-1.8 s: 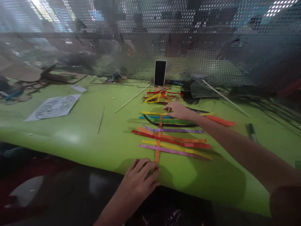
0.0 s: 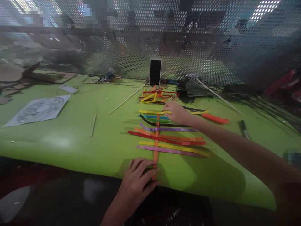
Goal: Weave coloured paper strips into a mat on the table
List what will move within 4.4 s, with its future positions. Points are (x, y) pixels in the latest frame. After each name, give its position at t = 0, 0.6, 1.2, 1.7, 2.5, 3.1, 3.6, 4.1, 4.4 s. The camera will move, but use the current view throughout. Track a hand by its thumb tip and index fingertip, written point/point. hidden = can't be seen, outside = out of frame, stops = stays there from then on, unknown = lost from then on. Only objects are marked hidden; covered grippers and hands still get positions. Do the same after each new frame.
left hand: (155, 176)/(158, 171) (154, 175)/(159, 169) (155, 170)/(161, 163) (154, 172)/(160, 165) (154, 171)/(160, 165) (154, 170)/(160, 164) (156, 164)/(161, 161) (151, 159)/(156, 154) (156, 146)/(160, 142)
right hand: (165, 114)/(162, 113) (162, 112)/(159, 113) (162, 113)/(158, 113) (158, 139)/(156, 139) (156, 132)/(152, 133) (155, 134)/(151, 134) (163, 132)/(158, 132) (164, 125)/(160, 125) (163, 126)/(159, 127)

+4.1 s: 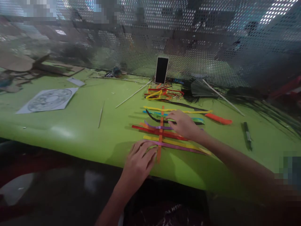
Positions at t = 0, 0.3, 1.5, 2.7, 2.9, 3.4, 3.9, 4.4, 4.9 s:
left hand: (154, 153)/(160, 148) (160, 140)/(164, 137) (164, 142)/(167, 140) (163, 158)/(169, 156) (160, 158)/(166, 157) (162, 153)/(167, 150) (168, 144)/(168, 137) (168, 145)/(166, 135) (166, 144)/(166, 137)

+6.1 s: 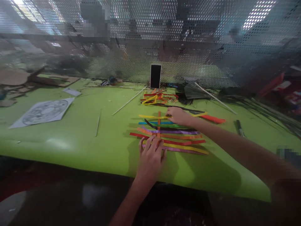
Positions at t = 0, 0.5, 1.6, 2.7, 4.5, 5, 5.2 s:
creased yellow paper strip: (150, 99) (150, 99) (150, 99) (150, 99) (148, 98) (149, 77) (145, 140)
orange utility knife: (214, 119) (214, 119) (206, 117) (222, 109) stops
left hand: (164, 147)/(165, 142) (164, 147)/(165, 142) (146, 117)/(149, 117) (143, 116)/(140, 117) (126, 102)/(130, 103) (108, 90)/(112, 89) (137, 171)/(149, 150)
right hand: (168, 117)/(166, 117) (180, 112)/(177, 111) (206, 120)/(201, 114) (199, 119)/(196, 118) (147, 104)/(147, 99) (158, 79)/(156, 81) (165, 157)/(163, 164)

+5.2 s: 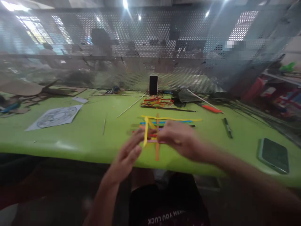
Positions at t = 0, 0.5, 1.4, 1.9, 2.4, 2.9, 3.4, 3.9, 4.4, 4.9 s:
creased yellow paper strip: (147, 124) (161, 197) (165, 213) (163, 220) outside (161, 194) (169, 200) (176, 187) (167, 194) (164, 204)
left hand: (142, 146)/(150, 135) (179, 203)/(173, 191) (179, 197)/(183, 199) (181, 194)/(182, 200) (185, 205)/(193, 205) (181, 188)/(183, 188) (181, 182)/(183, 179) unknown
right hand: (162, 136)/(161, 143) (177, 195)/(178, 205) (183, 201)/(183, 211) (186, 196)/(183, 205) (187, 193)/(185, 201) (187, 188)/(181, 191) (183, 179)/(179, 185) (187, 175)/(180, 179) (191, 172)/(184, 176) (191, 174)/(183, 178)

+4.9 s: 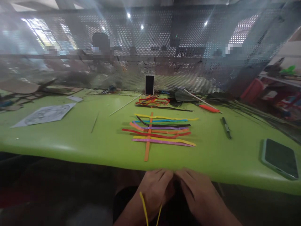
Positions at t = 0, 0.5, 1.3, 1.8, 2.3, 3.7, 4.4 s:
creased yellow paper strip: (145, 212) (144, 198) (180, 197) (151, 205) (124, 211) hidden hidden
left hand: (172, 178)/(174, 185) (164, 178)/(169, 177) (176, 214)/(176, 218) (176, 220)/outside (166, 219)/(171, 225) (157, 198)/(162, 201) (157, 198)/(161, 202)
right hand: (183, 177)/(175, 181) (183, 174)/(176, 179) (201, 207)/(185, 192) (180, 222)/(179, 209) (176, 216)/(176, 222) (171, 195)/(165, 196) (169, 195)/(164, 197)

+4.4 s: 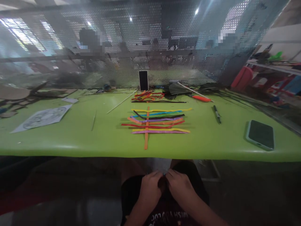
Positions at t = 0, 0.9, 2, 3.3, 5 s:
creased yellow paper strip: hidden hidden (127, 205) (132, 195) (181, 168)
left hand: (159, 181)/(162, 184) (160, 181)/(163, 184) (159, 181)/(164, 184) (164, 178)/(168, 183) (166, 187)/(169, 198)
right hand: (170, 178)/(166, 180) (173, 183)/(164, 182) (171, 180)/(165, 181) (171, 179)/(164, 175) (183, 165)/(180, 164)

